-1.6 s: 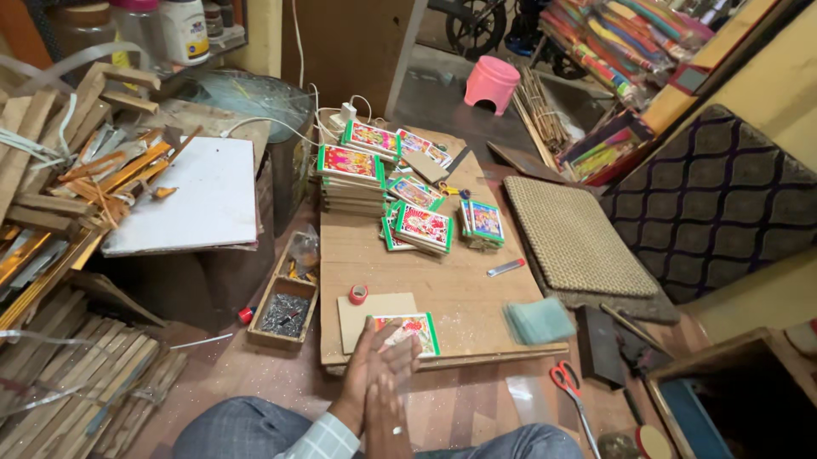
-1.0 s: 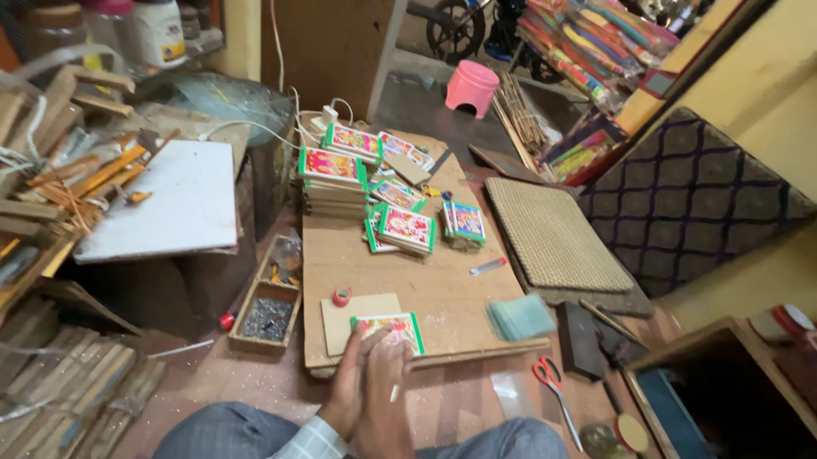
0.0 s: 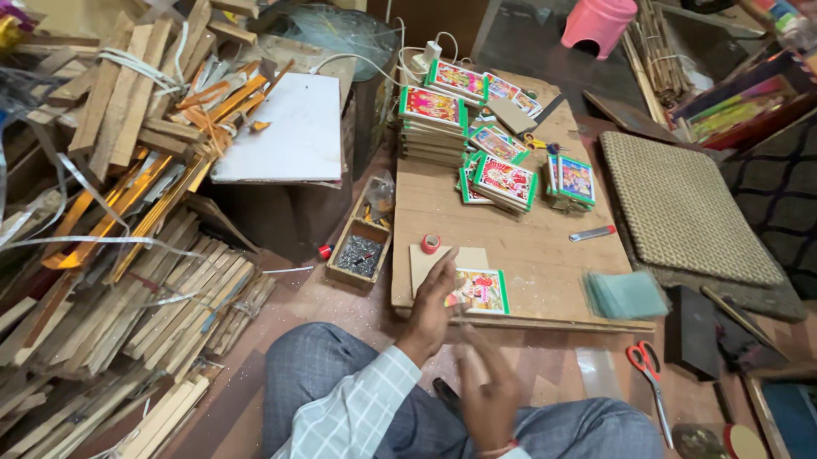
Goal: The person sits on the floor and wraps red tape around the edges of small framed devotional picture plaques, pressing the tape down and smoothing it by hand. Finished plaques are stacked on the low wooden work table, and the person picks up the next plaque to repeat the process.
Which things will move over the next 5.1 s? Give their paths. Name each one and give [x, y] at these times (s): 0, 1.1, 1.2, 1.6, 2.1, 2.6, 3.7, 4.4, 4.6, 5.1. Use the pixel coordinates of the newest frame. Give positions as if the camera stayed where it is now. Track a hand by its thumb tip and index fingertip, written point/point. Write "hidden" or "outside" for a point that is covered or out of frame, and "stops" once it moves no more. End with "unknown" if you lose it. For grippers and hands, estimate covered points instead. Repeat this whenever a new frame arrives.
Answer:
clear plastic cover sheet: [444, 303] [448, 338] [448, 342] [443, 317] [427, 311] [430, 325] hidden hidden [429, 333] [430, 316]
left hand: [444, 267]/[451, 252] [450, 285]/[482, 270] [442, 282]/[478, 272] [429, 271]/[467, 273] [410, 264]/[449, 263] [420, 268]/[463, 261] [432, 271]/[473, 268] [433, 277]/[474, 271] [415, 268]/[463, 265] [402, 259]/[460, 247]
right hand: [461, 354]/[470, 332] [434, 288]/[472, 249] [438, 251]/[481, 215] [383, 411]/[434, 335] [391, 363]/[434, 301] [426, 274]/[462, 223] [426, 310]/[450, 258] [434, 280]/[474, 234] [421, 289]/[456, 236] [489, 341]/[476, 333]

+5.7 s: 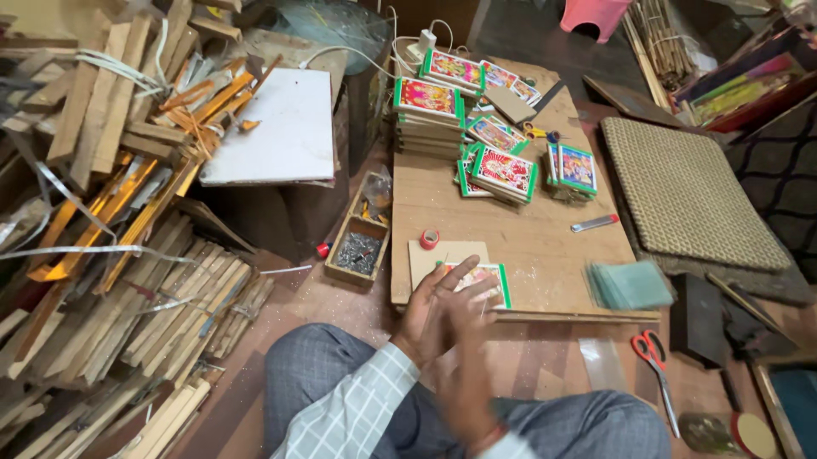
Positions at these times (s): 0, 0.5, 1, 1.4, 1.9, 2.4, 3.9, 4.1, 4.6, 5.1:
clear plastic cover sheet: [440, 312] [450, 329] [458, 340] [456, 311] [446, 324] [437, 335] [440, 299] [447, 300] [448, 301] [440, 331]
left hand: [437, 269]/[476, 261] [446, 279]/[480, 276] [448, 284]/[475, 273] [436, 273]/[473, 268] [427, 268]/[465, 260] [433, 278]/[462, 265] [406, 255]/[450, 246] [413, 256]/[456, 248] [430, 263]/[460, 257] [433, 273]/[468, 261]
right hand: [439, 350]/[456, 303] [452, 252]/[494, 215] [454, 261]/[493, 222] [389, 397]/[437, 324] [409, 323]/[448, 272] [435, 261]/[478, 219] [431, 397]/[478, 349] [472, 345]/[464, 333] [407, 380]/[444, 317] [430, 244]/[468, 208]

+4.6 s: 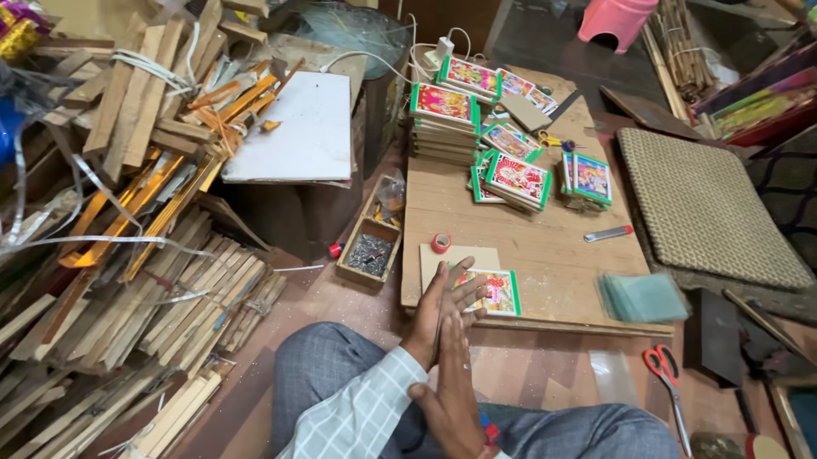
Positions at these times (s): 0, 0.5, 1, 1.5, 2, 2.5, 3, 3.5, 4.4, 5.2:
clear plastic cover sheet: [457, 306] [448, 336] [450, 325] [453, 314] [443, 314] [452, 306] [480, 300] [476, 299] stops
left hand: [440, 267]/[471, 263] [444, 277]/[479, 266] [445, 274]/[491, 273] [436, 268]/[476, 269] [429, 267]/[473, 267] [423, 263]/[466, 266] [450, 320]/[441, 286] [448, 320]/[443, 302] [443, 315]/[447, 303] [441, 315]/[443, 313]
right hand: [413, 382]/[452, 321] [441, 248]/[480, 214] [435, 295]/[463, 252] [397, 400]/[443, 329] [429, 322]/[453, 273] [472, 378]/[475, 358] [518, 314]/[520, 302] [509, 317]/[516, 306] [500, 324]/[506, 309] [497, 323]/[504, 309]

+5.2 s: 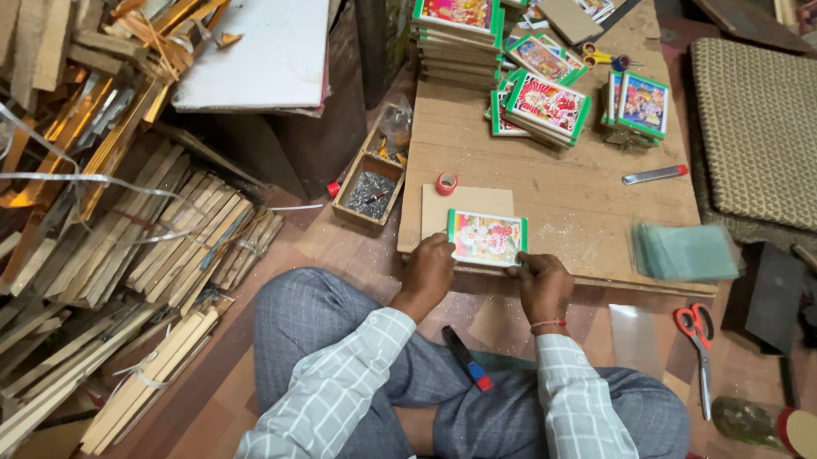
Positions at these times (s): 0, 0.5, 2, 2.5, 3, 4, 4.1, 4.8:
roll of red tape: [446, 184] [446, 184] [482, 288] [475, 289] [527, 284] [529, 277] stops
left hand: [450, 259]/[452, 257] [444, 257]/[450, 255] [470, 294]/[473, 284] [482, 301]/[466, 298] [446, 272]/[423, 274] [447, 272]/[439, 275] stops
right hand: [512, 270]/[522, 256] [514, 268]/[521, 255] [504, 291]/[496, 282] [491, 294]/[487, 292] [524, 281]/[526, 284] [529, 282]/[531, 286] stops

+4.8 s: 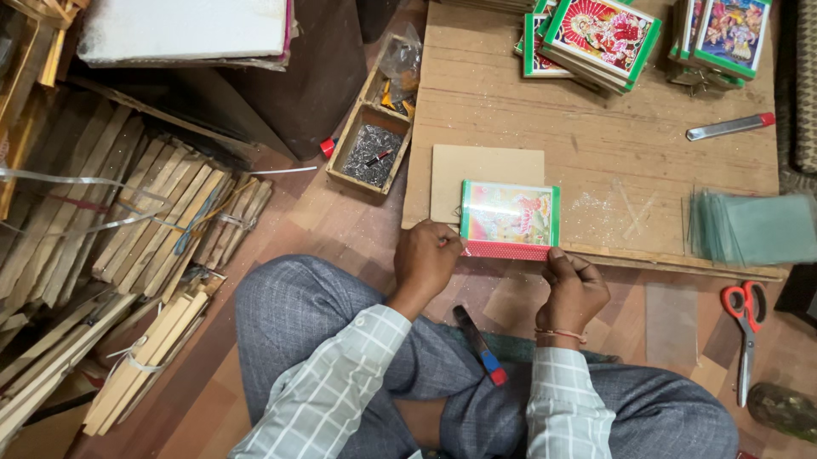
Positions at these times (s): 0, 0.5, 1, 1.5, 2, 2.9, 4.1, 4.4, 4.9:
green-edged devotional picture plaque: [509, 214] [509, 214] [509, 214] [509, 214] [509, 214] [514, 219] [513, 193] [506, 183] [519, 190]
roll of red tape: [557, 256] [556, 256] [558, 255] [559, 253] hidden hidden hidden hidden [572, 217]
left hand: [463, 241]/[455, 245] [463, 238]/[455, 242] [466, 244]/[463, 252] [467, 242]/[466, 241] [469, 239]/[466, 238] [478, 234]/[475, 232] [512, 174]/[498, 128] [506, 164]/[494, 158] [503, 160]/[495, 161]
right hand: [557, 250]/[559, 255] [557, 249]/[559, 256] [559, 248]/[563, 254] [561, 246]/[562, 250] [530, 255]/[540, 237] [563, 260]/[575, 237] [560, 203]/[558, 196] [552, 190]/[550, 188] [560, 189]/[561, 190]

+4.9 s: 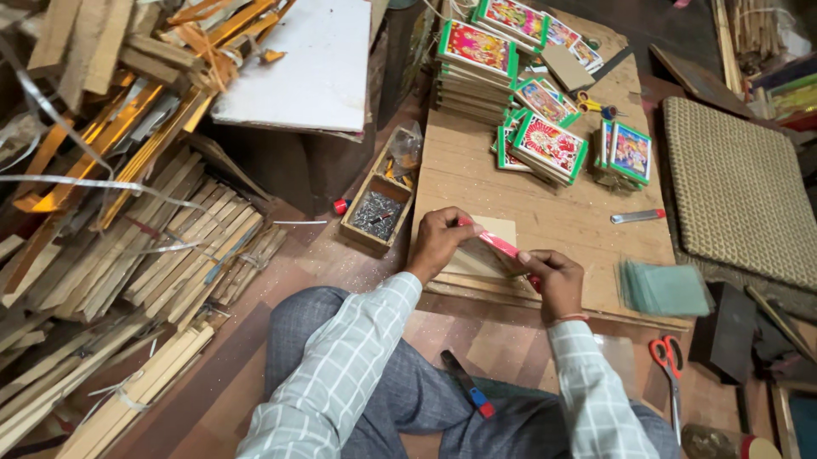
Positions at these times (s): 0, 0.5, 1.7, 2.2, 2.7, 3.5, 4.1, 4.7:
green-edged devotional picture plaque: [498, 250] [496, 252] [474, 242] [478, 234] [475, 239] [493, 253] [476, 246] [474, 240]
left hand: [480, 229]/[473, 230] [477, 224]/[469, 230] [464, 237]/[468, 230] [476, 239]/[462, 209] [460, 217]/[460, 213] [473, 243]/[487, 225] [511, 261]/[517, 257] [503, 252]/[503, 251]
right hand: [523, 255]/[524, 256] [521, 253]/[520, 256] [486, 244]/[485, 234] [489, 241]/[494, 230] [490, 242]/[491, 232] [502, 259]/[517, 229] [524, 287]/[530, 270] [515, 246]/[519, 237]

